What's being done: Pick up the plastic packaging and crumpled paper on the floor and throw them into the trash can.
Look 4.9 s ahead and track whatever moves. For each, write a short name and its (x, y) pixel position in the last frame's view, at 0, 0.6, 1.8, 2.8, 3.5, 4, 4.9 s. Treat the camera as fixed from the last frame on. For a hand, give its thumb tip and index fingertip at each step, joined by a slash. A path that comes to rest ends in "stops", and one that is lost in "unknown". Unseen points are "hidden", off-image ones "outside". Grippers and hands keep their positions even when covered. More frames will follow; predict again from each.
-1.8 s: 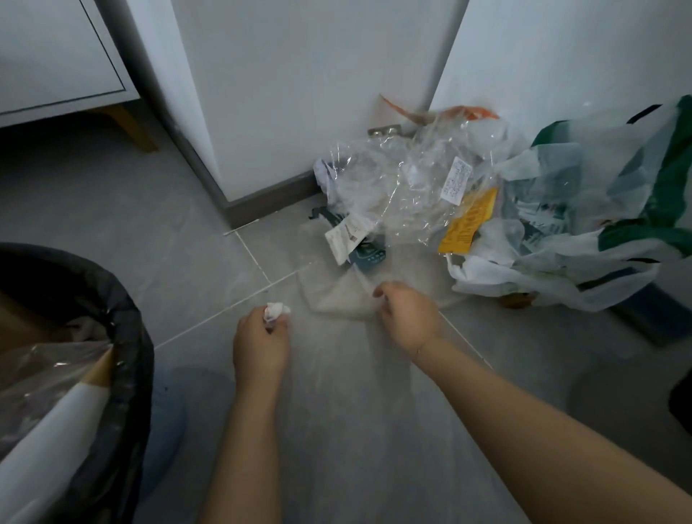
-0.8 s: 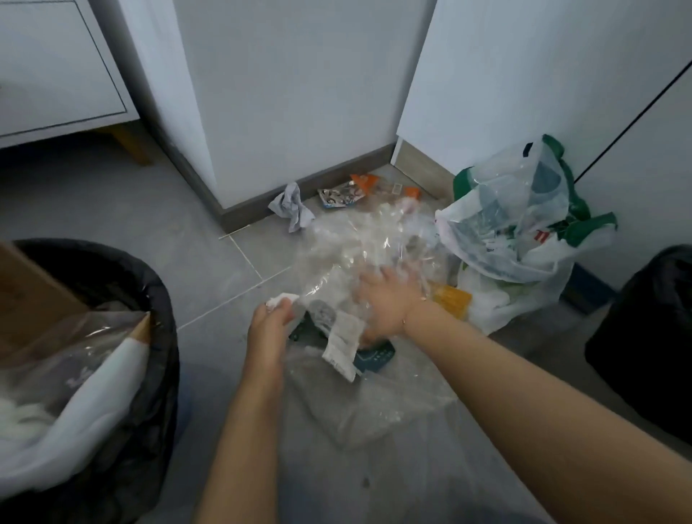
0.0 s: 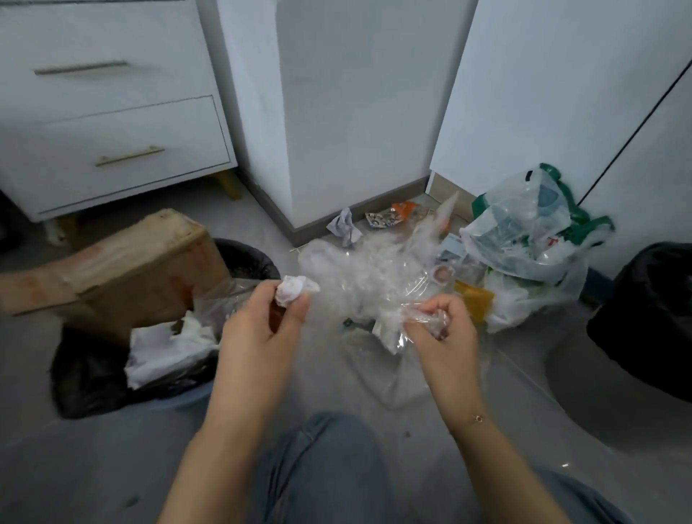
small crumpled white paper: (294, 288) (236, 316) (201, 331) (201, 331) (201, 331) (201, 331) hidden
small clear plastic wrapper: (416, 308) (388, 308) (442, 358) (442, 372) (428, 367) (424, 401) (230, 309)
left hand: (304, 287)/(305, 302) (228, 324)/(228, 292) (434, 369)/(426, 364) (415, 364)/(421, 370) (417, 385)/(415, 383) (413, 379)/(411, 375) (195, 319)/(224, 301)
right hand: (404, 316)/(420, 314) (364, 311)/(377, 305) (464, 305)/(479, 291) (459, 336)/(452, 336) (462, 362)/(463, 334) (450, 384)/(452, 368) (270, 346)/(252, 320)

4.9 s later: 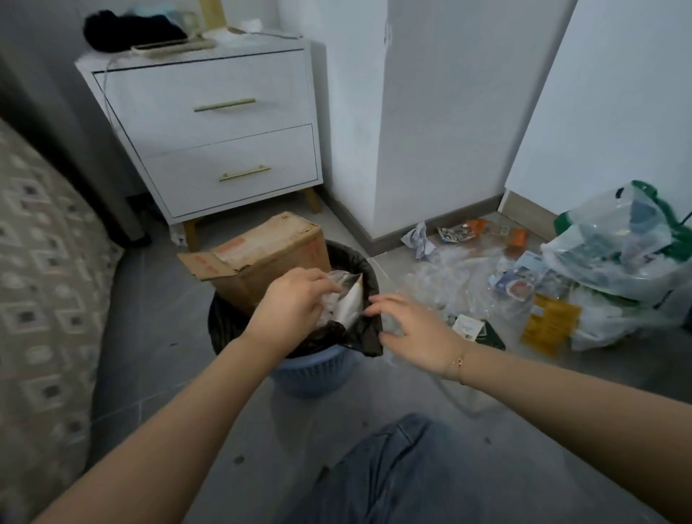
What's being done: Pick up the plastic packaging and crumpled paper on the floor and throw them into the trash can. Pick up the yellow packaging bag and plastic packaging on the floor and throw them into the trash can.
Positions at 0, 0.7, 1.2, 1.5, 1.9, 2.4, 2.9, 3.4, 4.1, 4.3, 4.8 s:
small clear plastic wrapper: (333, 300) (327, 295) (298, 308) stops
yellow packet: (550, 323) (550, 323) (550, 323) (557, 321) (558, 322) (571, 340) (572, 340) (557, 319) (545, 336) (559, 311) (597, 260)
white paper label: (467, 327) (467, 327) (467, 327) (467, 327) (469, 327) (495, 323) (546, 376) (525, 336) (516, 356) (524, 331) (558, 285)
large clear plastic bag with sticker: (443, 283) (443, 283) (443, 283) (443, 283) (443, 283) (443, 283) (443, 283) (443, 283) (433, 270) (461, 251) (528, 326)
left hand: (316, 301)/(339, 288) (330, 307)/(335, 316) (491, 334)/(510, 323) (488, 354)/(497, 335) (473, 338)/(448, 308) (482, 333)/(487, 328) (541, 352)/(553, 349) (475, 304)/(470, 279) (414, 301)/(414, 311) (441, 289)/(433, 295) (472, 337)/(476, 312)
right hand: (377, 330)/(360, 307) (411, 334)/(378, 304) (575, 342)/(558, 332) (566, 325)/(569, 309) (566, 324)/(577, 330) (583, 340)/(586, 345) (591, 337)/(574, 333) (568, 320)/(564, 315) (555, 335)/(548, 329) (573, 312)/(556, 304) (607, 265)/(608, 266)

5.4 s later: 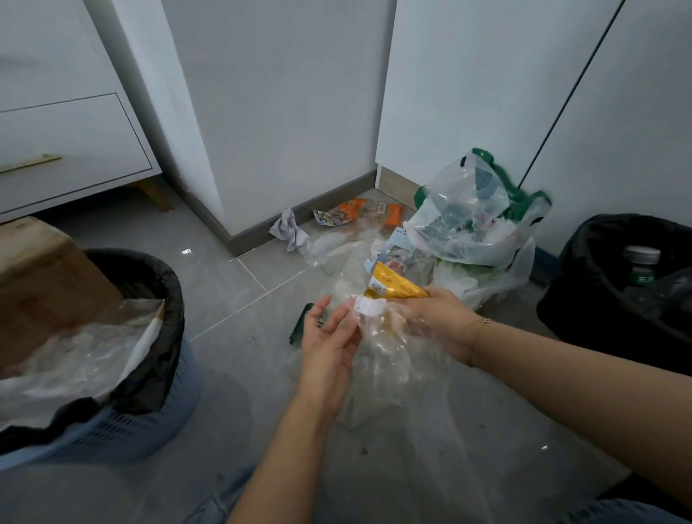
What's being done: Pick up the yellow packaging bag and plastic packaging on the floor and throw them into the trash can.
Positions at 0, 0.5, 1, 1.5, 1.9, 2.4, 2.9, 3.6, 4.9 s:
yellow packet: (394, 284) (347, 298) (323, 318) (329, 328) (352, 323) (257, 323) hidden hidden outside
large clear plastic bag with sticker: (389, 346) (366, 347) (350, 341) (357, 324) (370, 318) (325, 300) (63, 301) (98, 327) (112, 345)
left hand: (354, 319)/(339, 295) (355, 309)/(330, 294) (332, 313)/(316, 296) (337, 316)/(320, 301) (346, 299)/(368, 290) (316, 329)/(306, 303) outside (69, 393)/(108, 372) (22, 377)/(65, 315)
right hand: (384, 305)/(388, 300) (351, 298)/(348, 314) (385, 303)/(390, 301) (374, 340)/(391, 284) (375, 304)/(371, 294) (367, 279)/(351, 266) (98, 324)/(86, 291) (99, 337)/(108, 322) (70, 383)/(55, 354)

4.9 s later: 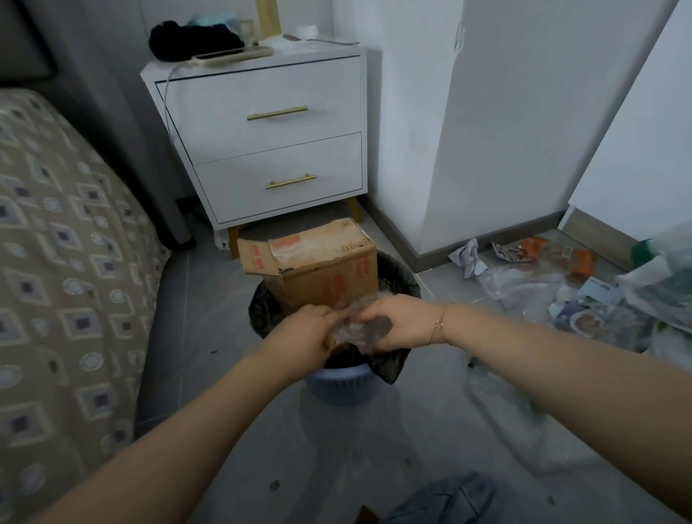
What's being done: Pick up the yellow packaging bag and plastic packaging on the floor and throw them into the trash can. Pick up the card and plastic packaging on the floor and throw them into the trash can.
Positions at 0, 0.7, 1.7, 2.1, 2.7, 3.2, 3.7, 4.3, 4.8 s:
yellow packet: (333, 341) (309, 320) hidden hidden hidden hidden hidden hidden hidden
large clear plastic bag with sticker: (359, 326) (382, 309) (350, 301) stops
light blue card with clear packaging: (587, 310) (587, 310) (587, 310) (590, 313) (610, 351) (615, 421) (596, 417) outside (664, 456)
left hand: (333, 334)/(356, 298) (397, 314)/(421, 264) (554, 369)/(558, 345) (538, 358)/(538, 332) (631, 414)/(622, 396) (600, 456)/(561, 440) (577, 466)/(551, 447) (615, 469)/(593, 428) (613, 440)/(591, 430)
right hand: (362, 348)/(345, 323) (504, 315)/(480, 298) (612, 361)/(596, 315) (595, 348)/(594, 355) (645, 398)/(637, 396) (668, 419)/(645, 390) (628, 437)/(607, 390) (691, 427)/(689, 425) outside/(688, 444)

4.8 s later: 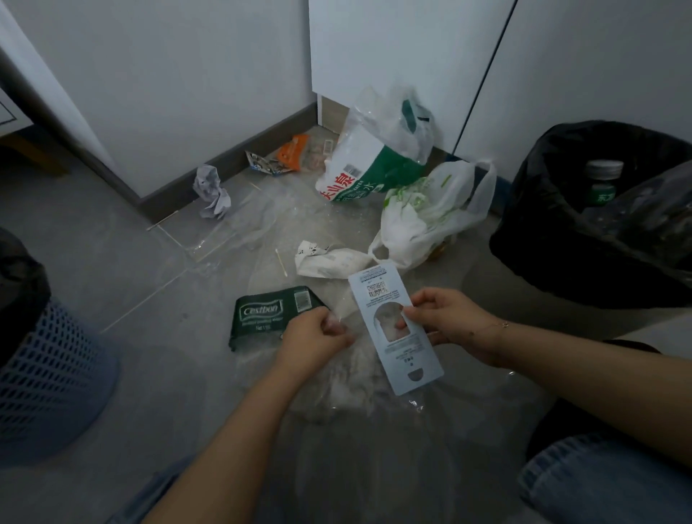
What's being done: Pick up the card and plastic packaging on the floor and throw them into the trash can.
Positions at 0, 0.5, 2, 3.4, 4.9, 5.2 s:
light blue card with clear packaging: (395, 327) (372, 305) (340, 304) hidden hidden hidden
blue trash basket with black liner: (43, 351) (43, 351) (43, 351) (43, 351) outside outside
left hand: (353, 336)/(336, 335) (340, 294)/(329, 301) (277, 259)/(329, 269) unknown
right hand: (403, 310)/(402, 312) (384, 288)/(396, 294) (393, 296)/(344, 301) outside outside outside

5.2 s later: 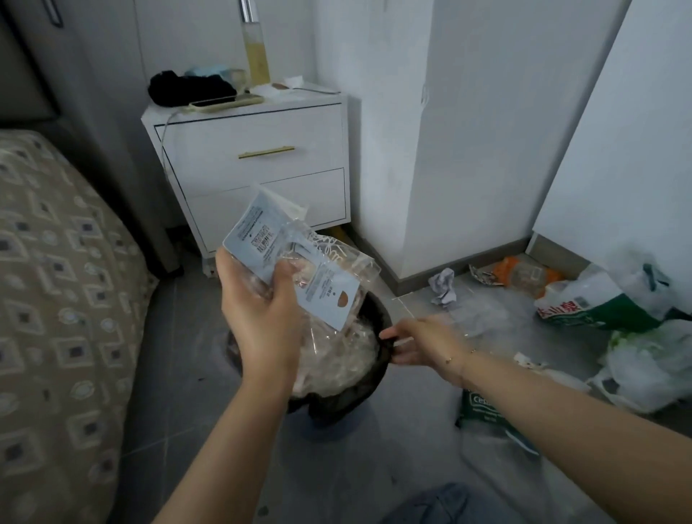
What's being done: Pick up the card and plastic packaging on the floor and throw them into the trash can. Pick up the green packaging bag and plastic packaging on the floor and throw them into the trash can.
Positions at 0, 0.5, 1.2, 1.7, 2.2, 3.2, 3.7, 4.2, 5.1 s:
light blue card with clear packaging: (294, 263) (350, 306) (371, 352) (384, 342) (369, 341) (335, 353) stops
clear plastic wrap with green Cestbon label: (487, 416) (487, 416) (487, 416) (487, 416) (487, 416) (487, 416) (487, 416) (515, 399) (622, 365)
blue trash basket with black liner: (319, 362) (291, 377) stops
left hand: (283, 258)/(257, 238) (337, 315)/(333, 305) (349, 369)/(358, 346) (411, 382)/(371, 288) (354, 360)/(380, 323) (465, 377)/(476, 352) (499, 405)/(486, 382) (483, 376)/(477, 364) (588, 423)/(566, 337)
right hand: (391, 331)/(380, 337) (398, 383)/(378, 390) (402, 313)/(387, 309) (411, 312)/(398, 310) (385, 332)/(381, 336) (515, 376)/(500, 374) (599, 440)/(584, 428) (558, 461)/(548, 436) (640, 440)/(651, 452)

